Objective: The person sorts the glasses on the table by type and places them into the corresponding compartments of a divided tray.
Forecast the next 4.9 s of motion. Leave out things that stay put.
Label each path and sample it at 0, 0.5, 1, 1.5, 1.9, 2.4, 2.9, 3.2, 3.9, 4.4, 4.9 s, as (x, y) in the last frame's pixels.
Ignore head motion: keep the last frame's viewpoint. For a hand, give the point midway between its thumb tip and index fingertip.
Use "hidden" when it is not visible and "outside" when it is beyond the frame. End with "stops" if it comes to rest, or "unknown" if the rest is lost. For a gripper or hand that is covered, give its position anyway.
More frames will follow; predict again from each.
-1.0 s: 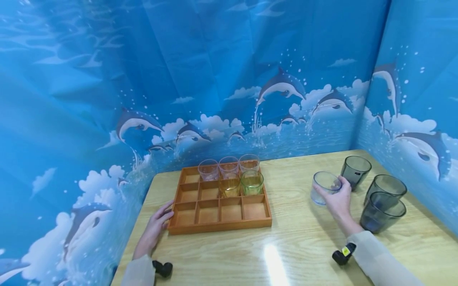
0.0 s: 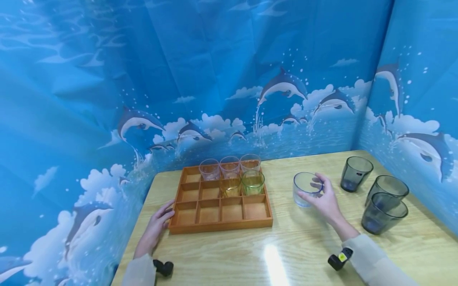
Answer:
clear pale blue glass: (306, 189) (296, 187) (280, 185) (252, 180) (241, 175) (231, 170) (219, 164) (211, 166) (204, 175) (207, 179) (205, 182)
right hand: (308, 183) (297, 182) (279, 180) (250, 175) (238, 170) (229, 163) (217, 160) (209, 161) (202, 169) (204, 174) (202, 178)

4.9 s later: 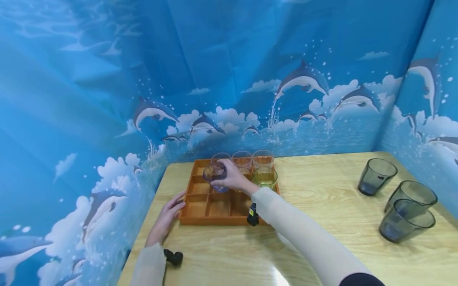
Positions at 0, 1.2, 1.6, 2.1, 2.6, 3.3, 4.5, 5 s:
right hand: (213, 173) (216, 173) (219, 172) (230, 174) (241, 176) (264, 186) (327, 203) (375, 210)

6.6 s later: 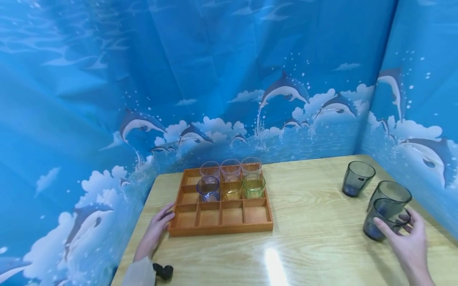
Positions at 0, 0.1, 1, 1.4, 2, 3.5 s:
dark smoky gray glass: (385, 220) (385, 220) (375, 218) (361, 216) (344, 211) (287, 203)
right hand: (394, 215) (393, 214) (375, 212) (363, 210) (345, 205) (287, 200)

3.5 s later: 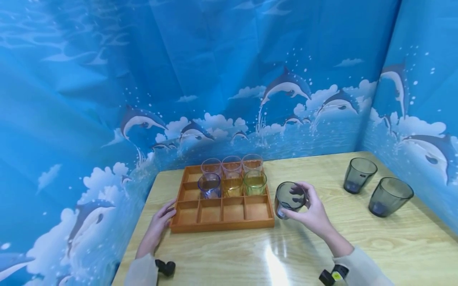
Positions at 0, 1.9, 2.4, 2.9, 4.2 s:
dark smoky gray glass: (289, 200) (214, 195) (208, 199) (208, 204) (208, 205)
right hand: (289, 197) (213, 192) (206, 195) (207, 199) (232, 200)

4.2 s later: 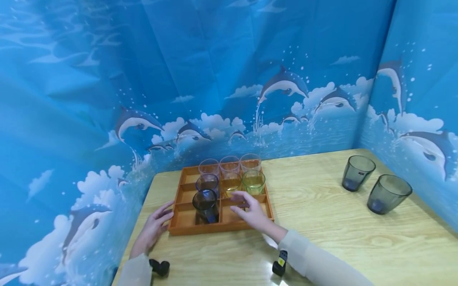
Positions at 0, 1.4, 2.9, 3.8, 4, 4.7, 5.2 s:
dark smoky gray glass: (389, 195) (389, 195) (389, 195) (388, 195) (388, 194) (384, 195) (367, 196)
right hand: (230, 201) (300, 197) (378, 202) (395, 193) (393, 192) (389, 190) (370, 192)

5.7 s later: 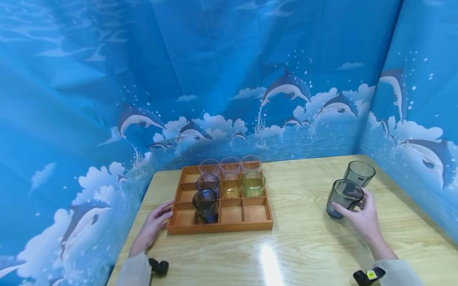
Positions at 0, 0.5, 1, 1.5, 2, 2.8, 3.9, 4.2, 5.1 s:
dark smoky gray glass: (344, 199) (326, 198) (311, 198) (294, 198) (274, 197) (246, 197) (233, 204) stops
right hand: (346, 196) (328, 196) (312, 196) (295, 195) (274, 194) (247, 194) (234, 202) (234, 203) (264, 198)

